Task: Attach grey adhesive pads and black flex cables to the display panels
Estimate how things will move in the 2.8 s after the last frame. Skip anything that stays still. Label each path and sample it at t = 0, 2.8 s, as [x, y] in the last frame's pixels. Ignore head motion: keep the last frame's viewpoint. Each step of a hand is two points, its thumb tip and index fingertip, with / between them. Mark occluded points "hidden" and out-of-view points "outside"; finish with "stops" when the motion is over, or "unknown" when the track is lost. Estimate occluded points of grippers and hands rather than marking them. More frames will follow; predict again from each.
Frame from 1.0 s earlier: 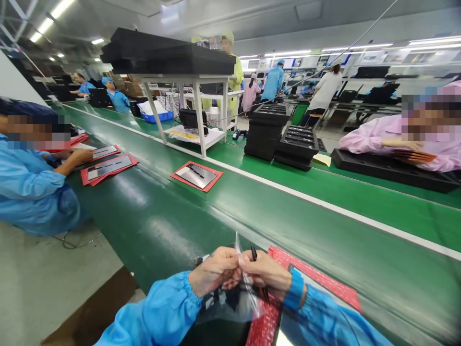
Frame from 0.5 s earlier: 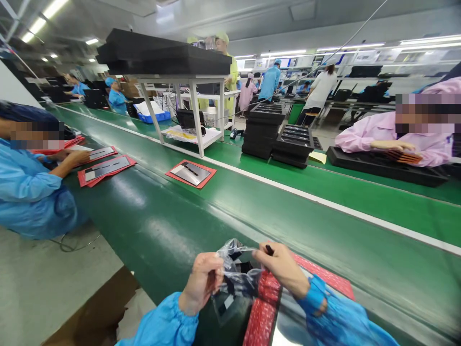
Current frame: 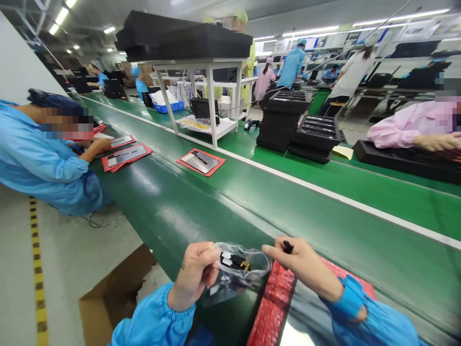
clear plastic bag: [236, 272] [223, 265]
bunch of black flex cables: [232, 269] [214, 262]
left hand: [223, 248]/[210, 272] [203, 233]/[201, 238]
right hand: [261, 243]/[286, 257] [219, 267]/[222, 259]

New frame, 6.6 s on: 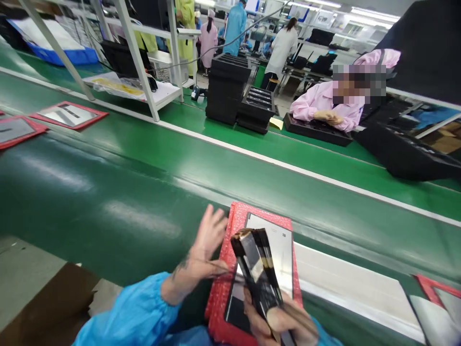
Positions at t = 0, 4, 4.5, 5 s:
bunch of black flex cables: [259, 274] [177, 205] stops
left hand: [237, 275]/[223, 213] [315, 281]/[334, 283] [296, 276]/[325, 276] [308, 283]/[329, 280]

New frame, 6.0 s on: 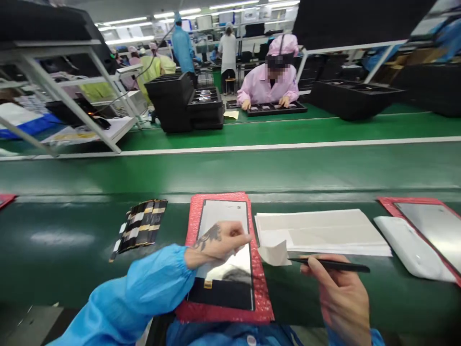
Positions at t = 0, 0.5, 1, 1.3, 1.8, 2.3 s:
black tweezers: [330, 264] [281, 265] [291, 296] [289, 299] [289, 310] [289, 311]
grey adhesive pad: [274, 254] [227, 258] [227, 275] [232, 286] [231, 291] [233, 291]
left hand: [256, 234]/[242, 244] [210, 245]/[211, 259] [214, 273]/[209, 260] [211, 285]/[210, 266] [209, 289]/[212, 275] [210, 290]/[213, 277]
right hand: [307, 256]/[313, 256] [258, 263]/[271, 259] [265, 289]/[279, 288] [267, 292]/[274, 292] [267, 303]/[271, 304] [267, 304]/[270, 303]

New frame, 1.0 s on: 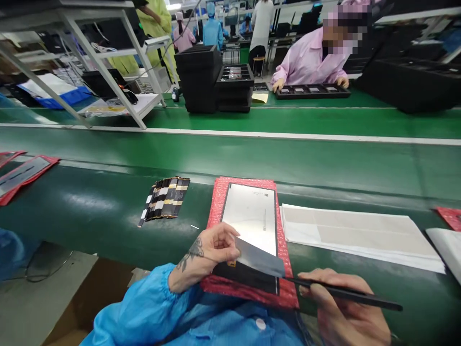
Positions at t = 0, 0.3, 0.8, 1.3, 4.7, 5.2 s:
black tweezers: [342, 293] [322, 294] [320, 304] [319, 305] hidden hidden
grey adhesive pad: [259, 259] [257, 270] [255, 274] [257, 274] [253, 264] [253, 264]
left hand: [246, 253]/[237, 241] [237, 264]/[235, 247] [234, 268]/[236, 255] [235, 268]/[237, 257] [157, 199]/[155, 198] [174, 211]/[166, 226]
right hand: [309, 280]/[325, 283] [296, 283]/[303, 284] [294, 293]/[298, 294] [293, 293]/[297, 293] unknown

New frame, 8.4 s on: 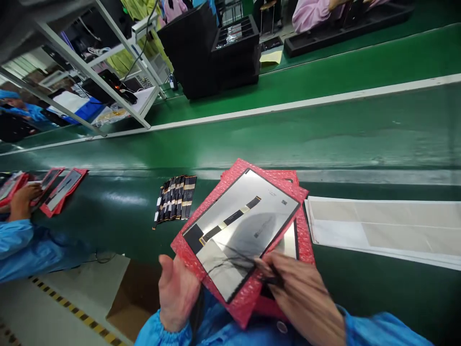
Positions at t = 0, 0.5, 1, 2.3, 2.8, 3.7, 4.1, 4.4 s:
black tweezers: [274, 276] [366, 279] outside [408, 247] outside [367, 337] [363, 336] [361, 333]
display panel on red bubble wrap: [241, 231] [217, 145] [185, 145] stops
grey adhesive pad: [220, 266] [190, 147] [167, 152] stops
grey adhesive pad: [335, 210] [335, 210] [335, 210] [346, 217] [321, 268] [274, 281] stops
single black flex cable: [232, 219] [216, 137] [182, 143] stops
left hand: [168, 246]/[195, 227] [199, 131]/[195, 128] [211, 113]/[216, 119] [369, 209]/[370, 215] [321, 202]/[302, 211] [249, 276]/[239, 287] [250, 275]/[244, 288] [250, 275]/[245, 289]

